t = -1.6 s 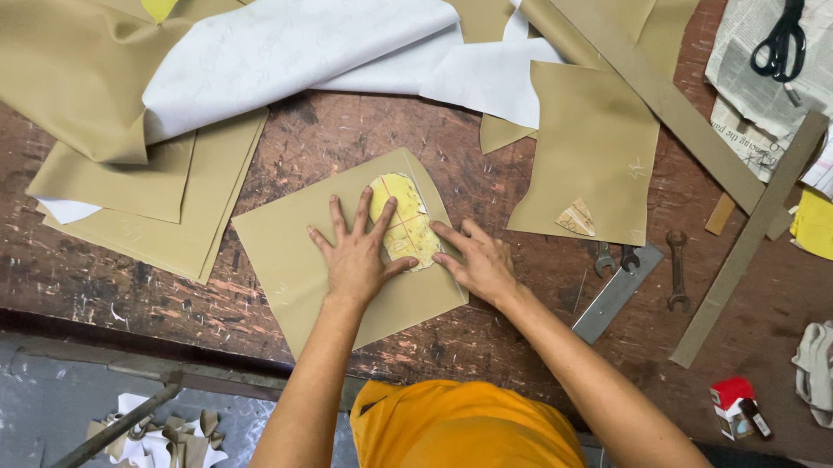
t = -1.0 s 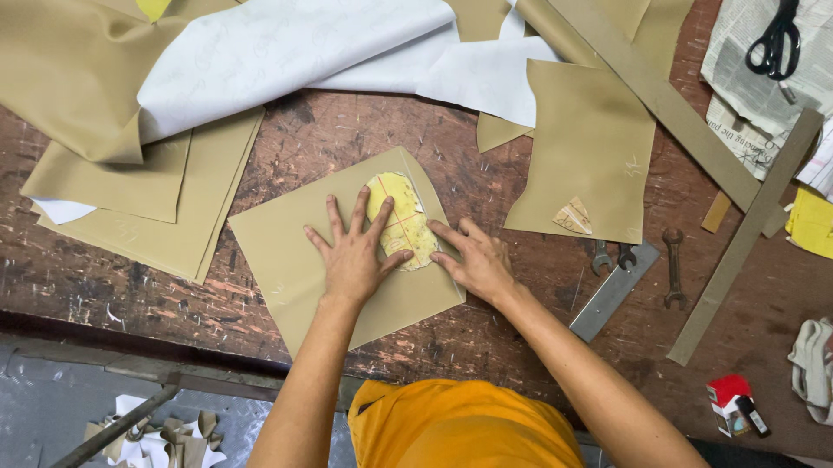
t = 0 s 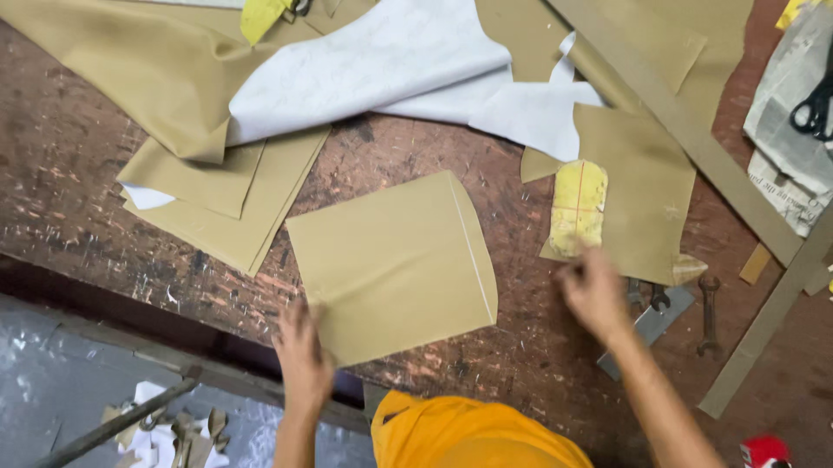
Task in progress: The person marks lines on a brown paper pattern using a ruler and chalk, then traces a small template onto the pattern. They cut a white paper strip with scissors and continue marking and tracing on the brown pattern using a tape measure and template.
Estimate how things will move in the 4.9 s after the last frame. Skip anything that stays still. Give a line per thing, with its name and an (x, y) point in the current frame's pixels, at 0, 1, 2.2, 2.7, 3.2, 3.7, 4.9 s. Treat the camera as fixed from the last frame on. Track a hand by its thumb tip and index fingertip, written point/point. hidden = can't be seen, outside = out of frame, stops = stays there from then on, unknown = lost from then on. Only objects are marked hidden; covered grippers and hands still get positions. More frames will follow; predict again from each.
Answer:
tan pattern piece with white backing: (393, 269) (402, 257) (403, 259) (409, 261) (356, 265) (488, 291) (488, 375)
left hand: (333, 345)/(322, 302) (323, 253)/(312, 235) (313, 250)/(306, 239) (292, 245)/(304, 248) (447, 254)/(447, 241) (420, 297)/(420, 288) (454, 360)/(458, 335)
right hand: (557, 276)/(569, 239) (481, 226)/(487, 218) (471, 219)/(477, 215) (479, 218)/(489, 205) (462, 213)/(472, 206) (567, 300)/(564, 280) (561, 399)/(557, 383)

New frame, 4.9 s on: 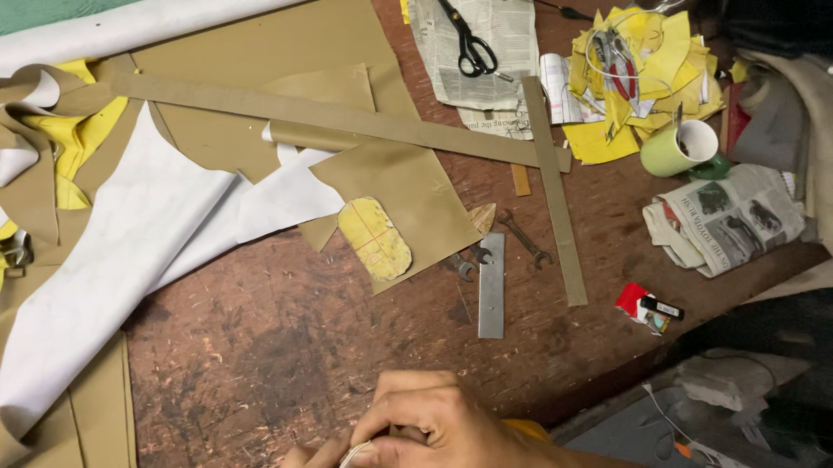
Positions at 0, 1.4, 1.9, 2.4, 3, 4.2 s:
tan pattern piece with white backing: (357, 455) hidden (266, 344) (286, 371) outside (382, 435)
black scissors: (469, 42) (469, 42) (465, 51) (455, 122) (418, 379) (493, 322)
right hand: (366, 456)/(363, 441) (436, 125)/(434, 108) (432, 9)/outside unknown

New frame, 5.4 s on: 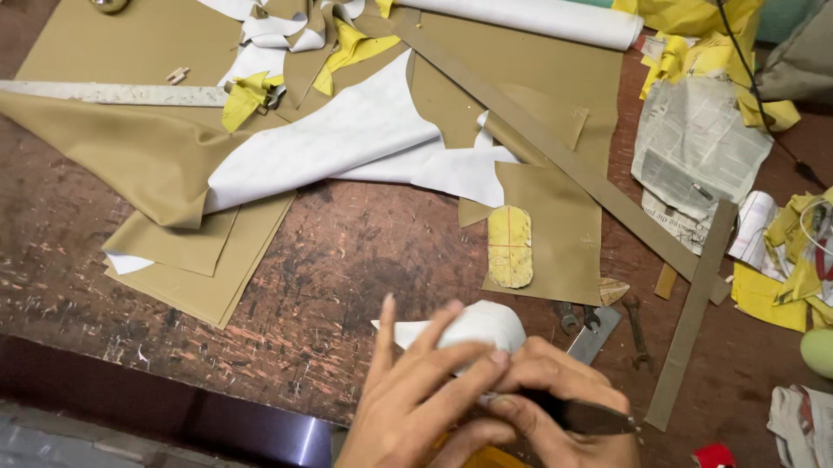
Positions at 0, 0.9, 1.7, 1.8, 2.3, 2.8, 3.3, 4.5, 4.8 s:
tan pattern piece with white backing: (469, 331) (441, 384) (438, 377) (441, 385) (382, 370) (321, 400) (361, 343) (448, 363) (445, 372)
black scissors: (579, 413) (539, 410) (559, 409) (564, 407) (546, 390) (487, 387) (549, 363) (643, 399) (653, 387)
left hand: (496, 424)/(480, 356) (473, 422)/(469, 402) (479, 424)/(473, 402) (476, 426)/(468, 405) (366, 388)/(363, 377) (214, 344)/(213, 326) (225, 309)/(201, 301) (382, 363)/(377, 346) (396, 361)/(399, 342)
right hand: (502, 395)/(506, 387) (506, 437)/(506, 427) (501, 438)/(503, 415) (503, 441)/(508, 417) (507, 398)/(498, 394) (450, 404)/(440, 391) (489, 370)/(482, 355) (551, 375)/(550, 356) (562, 365)/(565, 348)

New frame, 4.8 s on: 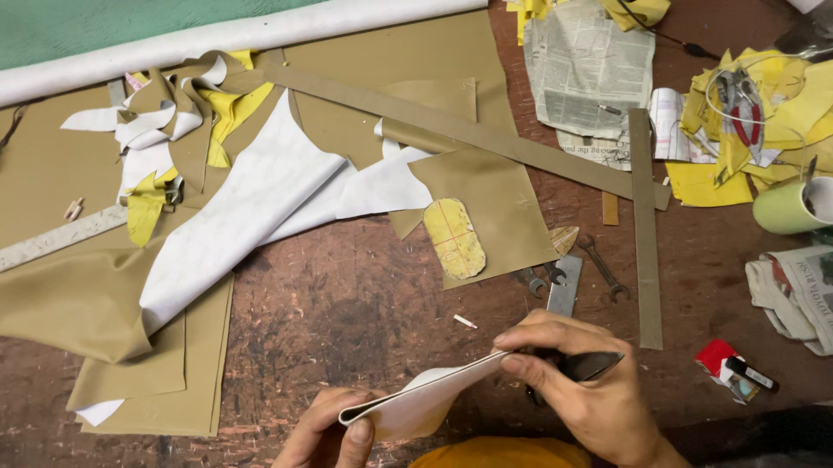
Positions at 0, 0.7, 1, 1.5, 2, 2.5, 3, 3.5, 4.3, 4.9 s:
tan pattern piece with white backing: (423, 398) (435, 381) (427, 455) (414, 421) (418, 442) (409, 414) (406, 371) (365, 326) (346, 323) (348, 323)
black scissors: (573, 367) (570, 360) (530, 402) (528, 410) (529, 405) (520, 410) (516, 346) (515, 368) (565, 351) (583, 324)
left hand: (363, 416)/(361, 394) (371, 407)/(374, 392) (433, 436)/(422, 433) (448, 460)/(443, 445) (443, 449)/(435, 446) (445, 438)/(423, 440) (359, 401)/(364, 395) (266, 314)/(244, 305) (372, 398)/(345, 374) (368, 401)/(340, 380)
right hand: (506, 363)/(502, 344) (518, 360)/(511, 349) (521, 411)/(498, 397) (485, 447)/(487, 417) (474, 438)/(492, 422) (466, 433)/(491, 426) (516, 342)/(515, 370) (462, 348)/(461, 342) (497, 315)/(513, 295) (600, 273)/(632, 250)

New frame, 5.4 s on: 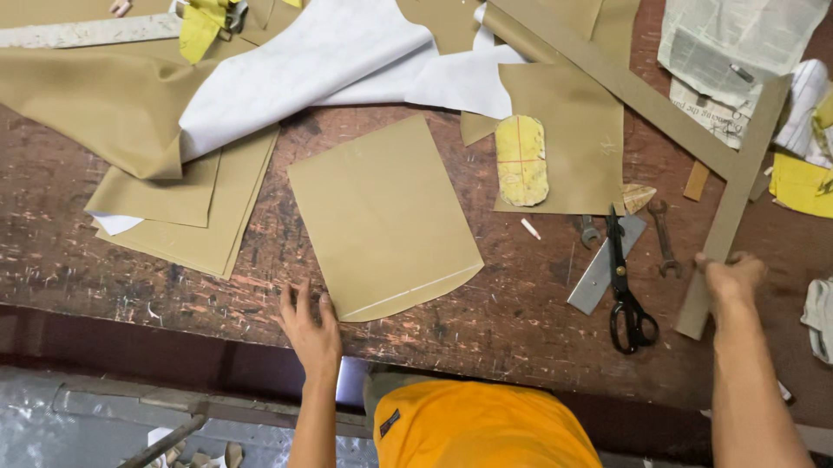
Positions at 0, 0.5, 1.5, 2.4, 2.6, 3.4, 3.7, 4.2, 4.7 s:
short tan strip ruler: (734, 205) (381, 221) (365, 231) (365, 232) (363, 233) (371, 234) (367, 234) (349, 223) (328, 207)
white chalk stick: (530, 229) (530, 229) (530, 229) (530, 229) (530, 229) (530, 229) (477, 260) (390, 188) (352, 139)
left hand: (325, 297)/(307, 277) (325, 231)/(318, 208) (364, 190)/(350, 163) (361, 191)/(349, 164) (360, 191)/(349, 164) (364, 192)/(351, 164) (374, 203)/(349, 163) (379, 242)/(349, 164) (377, 238)/(350, 164)
right hand: (697, 251)/(719, 251) (477, 320)/(491, 293) (413, 362)/(430, 335) (412, 363)/(429, 335) (413, 363)/(429, 336) (453, 317)/(468, 294) (483, 264)/(487, 255) (397, 187)/(398, 179) (364, 143)/(359, 134)

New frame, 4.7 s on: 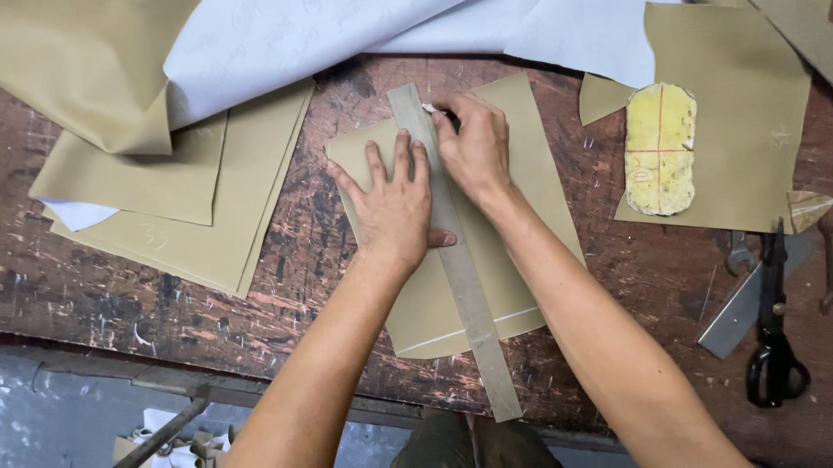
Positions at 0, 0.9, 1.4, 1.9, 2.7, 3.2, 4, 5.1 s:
short tan strip ruler: (456, 252) (450, 244) (452, 245) (454, 249) (455, 251) (453, 247) (450, 249) (439, 236)
white chalk stick: (431, 108) (510, 335) (501, 318) (504, 313) (425, 81) (430, 111) hidden hidden
left hand: (444, 245)/(412, 142) (444, 246)/(411, 138) (446, 246)/(413, 139) (450, 249)/(414, 144) (451, 251)/(417, 146) (448, 252)/(417, 145) (443, 239)/(408, 146) (417, 243)/(407, 172)
right hand: (438, 114)/(432, 99) (522, 348)/(521, 331) (503, 320)/(501, 308) (507, 316)/(497, 307) (433, 81)/(431, 78) (444, 123)/(438, 112) (547, 366)/(545, 380) (468, 361)/(488, 334)

